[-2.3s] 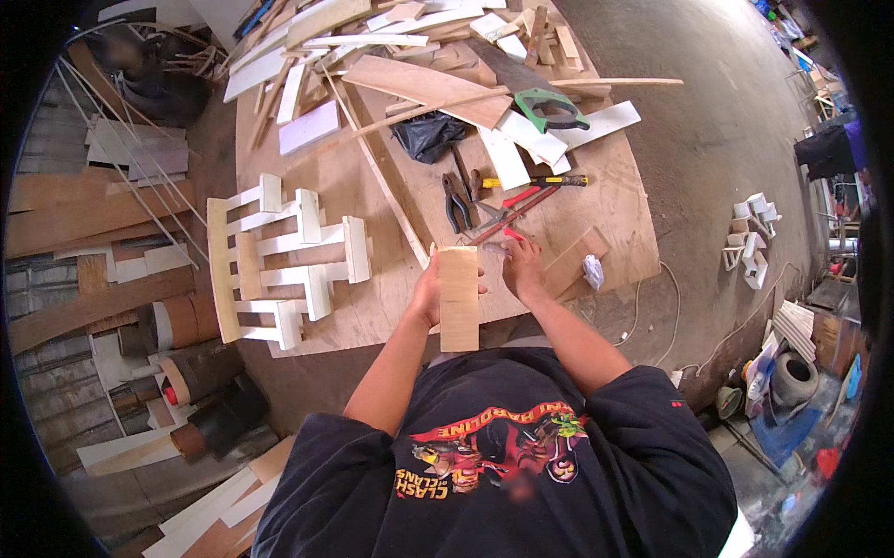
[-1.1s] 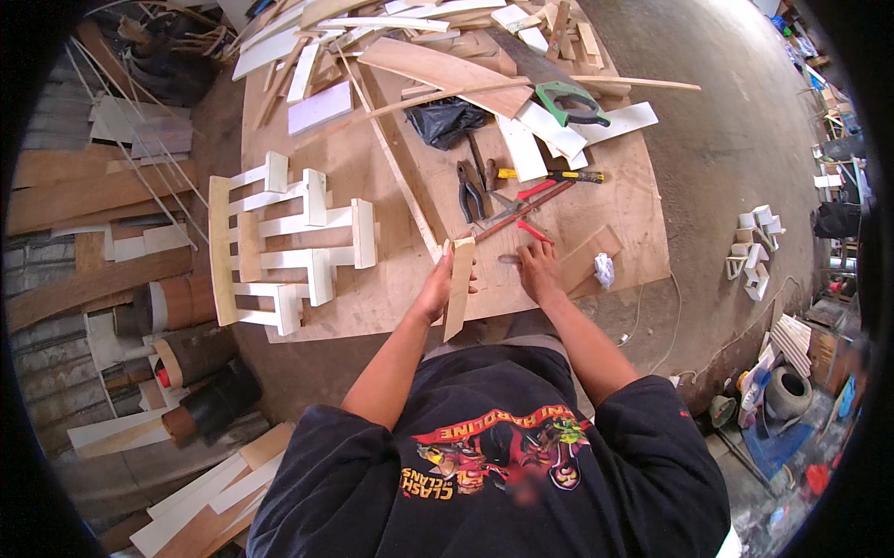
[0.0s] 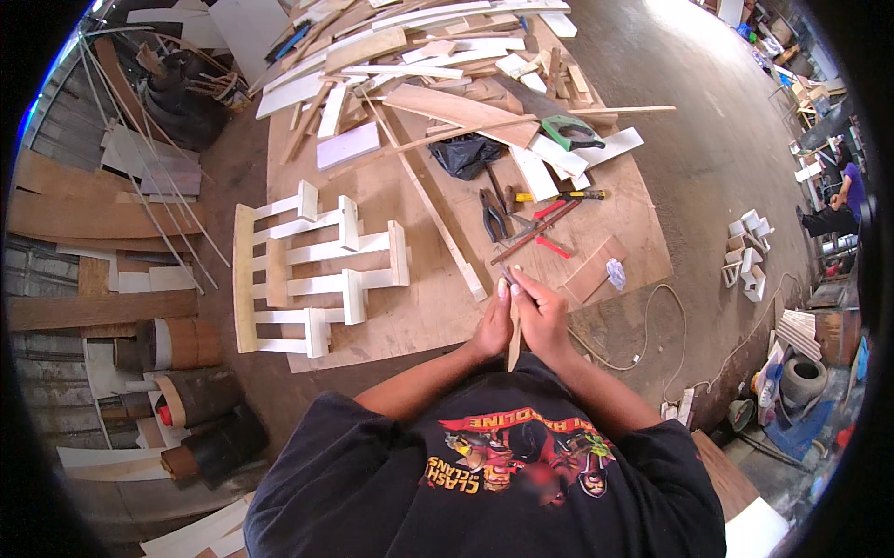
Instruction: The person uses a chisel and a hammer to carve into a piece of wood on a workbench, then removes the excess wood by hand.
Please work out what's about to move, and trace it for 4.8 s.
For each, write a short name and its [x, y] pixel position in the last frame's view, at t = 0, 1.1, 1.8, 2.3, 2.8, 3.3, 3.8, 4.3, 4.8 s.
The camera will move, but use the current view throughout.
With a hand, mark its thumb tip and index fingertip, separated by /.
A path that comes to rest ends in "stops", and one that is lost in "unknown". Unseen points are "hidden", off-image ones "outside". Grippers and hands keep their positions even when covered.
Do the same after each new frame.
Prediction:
light plywood piece with notched end: [514, 332] [508, 324] [510, 321] [514, 316] [499, 305] [514, 293] [527, 258] [541, 279] [561, 344]
plywood piece with one brown face: [592, 271] [592, 271] [592, 271] [592, 271] [592, 271] [594, 264] [584, 223] [572, 292] [586, 387]
short brown blade tool: [510, 279] [521, 276] [528, 273] [537, 264] stops
left hand: [499, 289]/[510, 265] [496, 286]/[517, 278] [493, 286]/[520, 282] [499, 283]/[521, 275] [479, 261]/[507, 273] [492, 251]/[523, 266] [530, 249]/[528, 214] [552, 316]/[547, 225] [571, 381]/[572, 284]
right hand: [517, 286]/[514, 267] [520, 281]/[518, 265] [527, 279]/[528, 261] [535, 273]/[534, 260] [527, 275]/[530, 257] [574, 296]/[565, 285] [562, 247]/[582, 199] [547, 314]/[571, 233] [560, 382]/[587, 297]

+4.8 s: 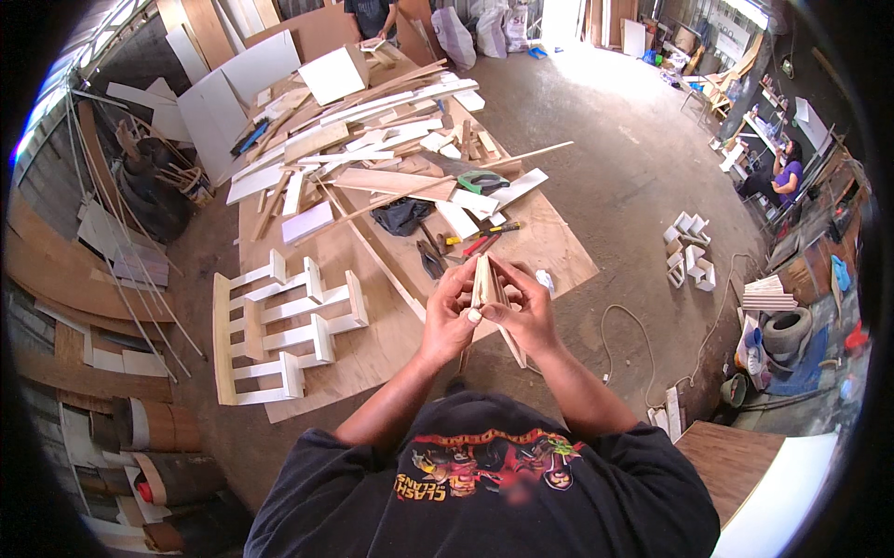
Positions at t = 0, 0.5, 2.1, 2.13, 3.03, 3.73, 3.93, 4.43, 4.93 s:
light plywood piece with notched end: [478, 293] [518, 372] [364, 414] [362, 413] [354, 407] [355, 431] [361, 431] [356, 395] [402, 403]
plywood piece with one brown face: [499, 304] [558, 409] [316, 474] [312, 472] [283, 467] [287, 467] [281, 471] [271, 488] [342, 528]
left hand: [490, 310]/[478, 255] [535, 395]/[516, 326] [371, 450]/[377, 371] [369, 449]/[376, 371] [355, 445]/[371, 365] [326, 416]/[378, 354] [325, 406]/[384, 361] [331, 424]/[399, 376] [387, 432]/[445, 380]
right hand: [480, 309]/[489, 257] [523, 388]/[528, 330] [365, 440]/[383, 378] [363, 439]/[381, 378] [349, 434]/[372, 374] [330, 415]/[374, 368] [325, 415]/[374, 372] [332, 433]/[379, 389] [379, 444]/[434, 401]

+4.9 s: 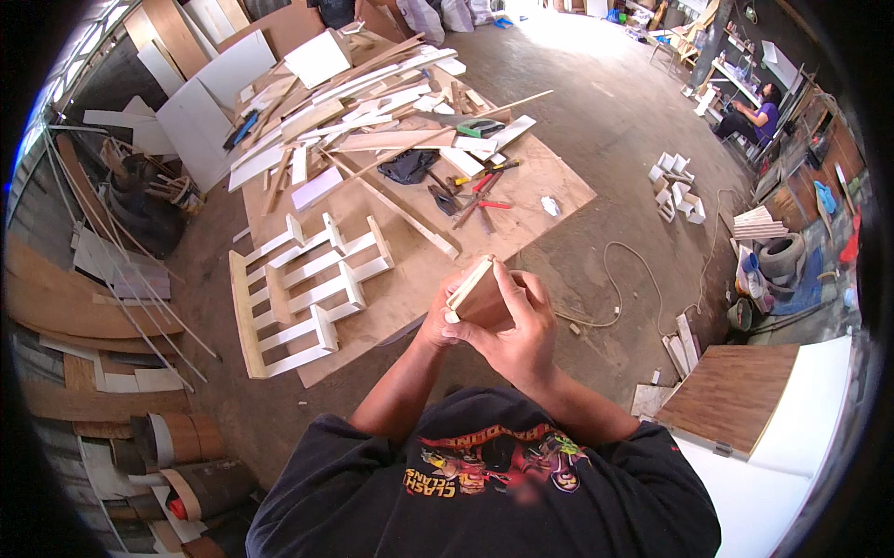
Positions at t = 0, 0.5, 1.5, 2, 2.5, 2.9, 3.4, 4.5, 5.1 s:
light plywood piece with notched end: [464, 286] [500, 299] [510, 280] [458, 264] [459, 267] [483, 262] [484, 246] [531, 205] [553, 194]
plywood piece with one brown face: [487, 304] [555, 292] [561, 253] [477, 239] [453, 233] stops
long rusty metal file: [478, 199] [478, 199] [478, 199] [478, 199] [478, 199] [478, 199] [489, 200] [536, 180] [560, 170]
left hand: [457, 311]/[496, 263] [490, 287]/[526, 253] [474, 237]/[516, 241] [436, 229]/[459, 238] [451, 239]/[451, 246] [470, 238]/[468, 243] [473, 223]/[469, 228] [529, 185]/[520, 184] [553, 181]/[547, 183]
right hand: [451, 327]/[501, 261] [504, 301]/[543, 247] [555, 222]/[541, 235] [487, 228]/[485, 235] [483, 233]/[484, 225] [492, 227]/[490, 218] [478, 224]/[474, 225] [534, 186]/[533, 190] [571, 180]/[571, 181]

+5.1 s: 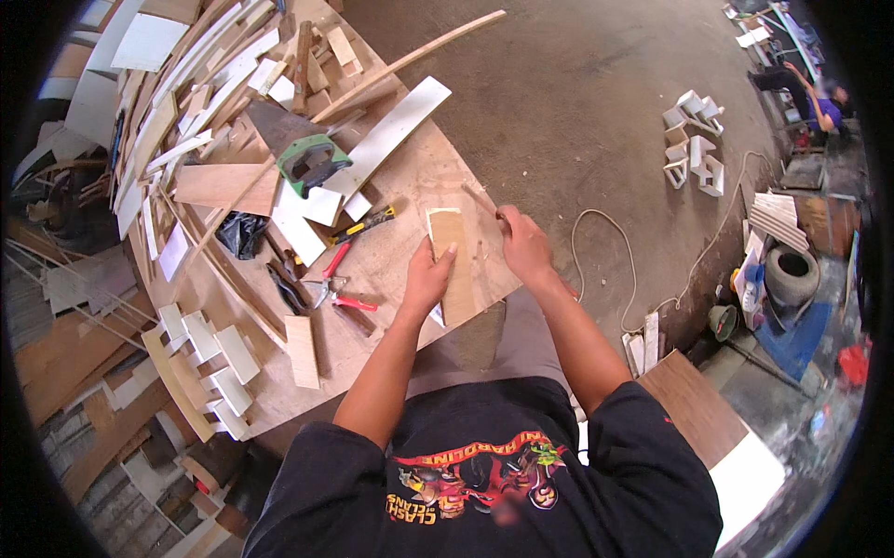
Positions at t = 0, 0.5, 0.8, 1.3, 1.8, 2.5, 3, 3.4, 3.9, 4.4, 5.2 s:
light plywood piece with notched end: [453, 268] [471, 234] [478, 230] [473, 230] [474, 229] [474, 229] [475, 232] [476, 231] [475, 232] [475, 234] [380, 326]
long rusty metal file: [483, 202] [493, 200] [478, 192] [464, 187] [468, 187] [466, 185] [470, 182] [466, 179] [463, 184] [476, 174] [404, 278]
left hand: [457, 244]/[452, 233] [466, 215]/[445, 198] [461, 206]/[452, 191] [452, 206]/[459, 207] [457, 207]/[460, 211] [458, 205]/[460, 207] [458, 206]/[457, 205] [459, 207]/[458, 205] [455, 207]/[458, 209] [445, 209]/[454, 214] [349, 309]/[361, 303]
right hand: [502, 220]/[504, 216] [512, 233]/[503, 203] [494, 236]/[483, 196] [483, 233]/[469, 191] [484, 227]/[472, 190] [479, 222]/[468, 186] [477, 217]/[465, 178] [478, 219]/[465, 183] [486, 222]/[466, 185] [494, 209]/[482, 176] [416, 279]/[409, 270]

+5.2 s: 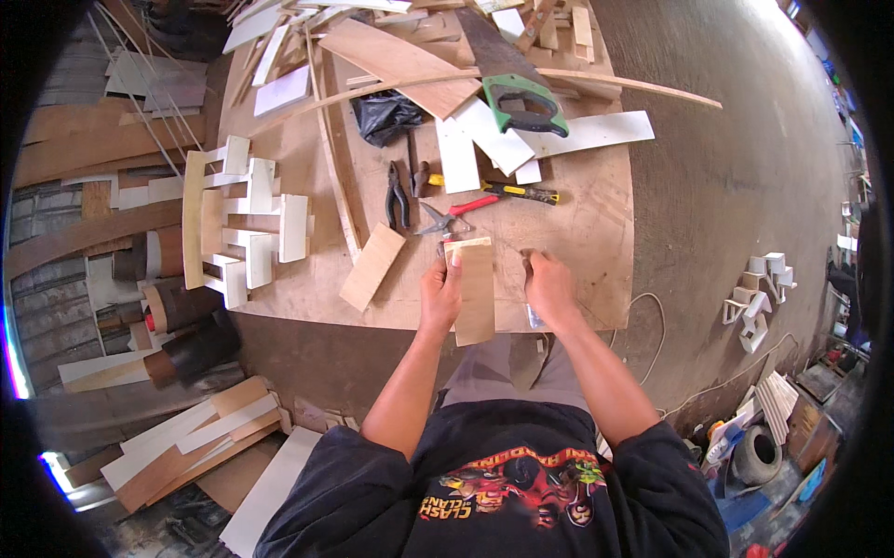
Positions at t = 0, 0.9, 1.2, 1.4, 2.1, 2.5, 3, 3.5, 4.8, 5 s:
light plywood piece with notched end: [474, 290] [433, 307] [464, 291] [533, 283] [594, 264] [589, 268] [594, 262] [598, 276] [601, 279] [607, 280]
hand saw with green handle: [507, 74] [504, 72] [527, 74] [648, 162] [688, 330] [664, 349] [704, 302] [664, 296] [660, 291] [663, 287]
long thin wooden strip: [496, 73] [496, 73] [496, 73] [496, 73] [496, 73] [520, 149] [535, 102] stops
left hand: [457, 257]/[466, 257] [417, 269]/[425, 267] [460, 252]/[459, 247] [543, 245]/[538, 230] [609, 235]/[600, 222] [605, 237]/[602, 221] [612, 224]/[600, 229] [615, 236]/[599, 248] [616, 234]/[599, 246] [623, 235]/[607, 245]
right hand: [530, 268]/[527, 255] [522, 131]/[516, 113] [540, 122]/[551, 118] [634, 227]/[642, 230] [657, 397]/[665, 398] [645, 423]/[654, 422] [679, 354]/[685, 355] [637, 357]/[644, 360] [638, 362]/[643, 366] [641, 354]/[645, 359]

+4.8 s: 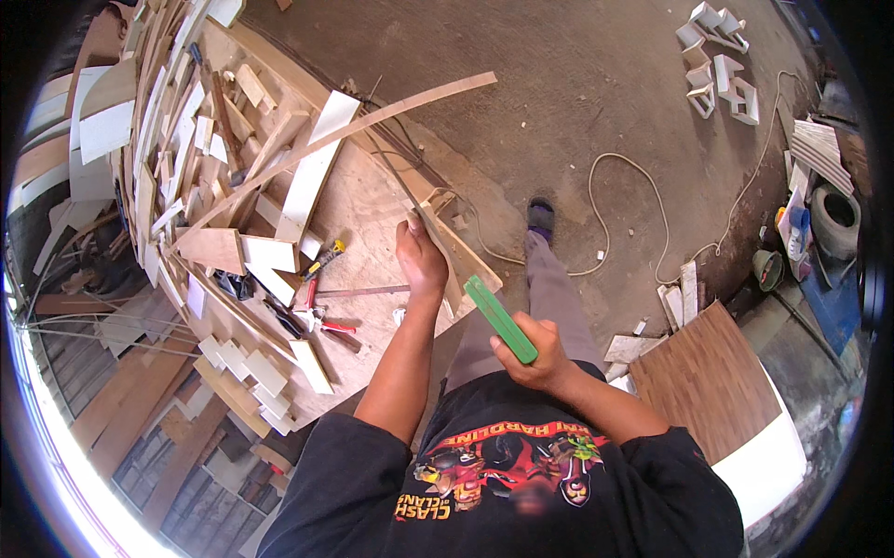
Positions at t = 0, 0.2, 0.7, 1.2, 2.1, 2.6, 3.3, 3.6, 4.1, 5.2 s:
light plywood piece with notched end: [443, 262] [445, 262] [444, 264] [442, 266] [396, 314] [362, 342] [364, 302] [393, 260] [332, 202] [273, 113]
hand saw with green handle: [457, 265] [460, 257] [458, 265] [452, 260] [433, 276] [388, 266] [336, 281] stops
chisel with blue handle: hidden hidden hidden hidden hidden [180, 84] [180, 84] [180, 84] [180, 84] [220, 44]
left hand: [413, 220]/[425, 230] [416, 217]/[428, 225] [410, 220]/[422, 226] [403, 221]/[417, 235] [365, 291]/[374, 294] [329, 321]/[344, 323] [327, 288]/[340, 285] [363, 231]/[370, 241] [292, 182]/[304, 196] [254, 110]/[254, 125]
right hand: [494, 346]/[509, 342] [493, 334]/[508, 332] [491, 334]/[506, 335] [487, 329]/[501, 329] [472, 350]/[484, 349] [405, 337]/[401, 325] [348, 267]/[351, 260] [373, 211]/[377, 204] [292, 145]/[295, 140] [226, 45]/[231, 32]

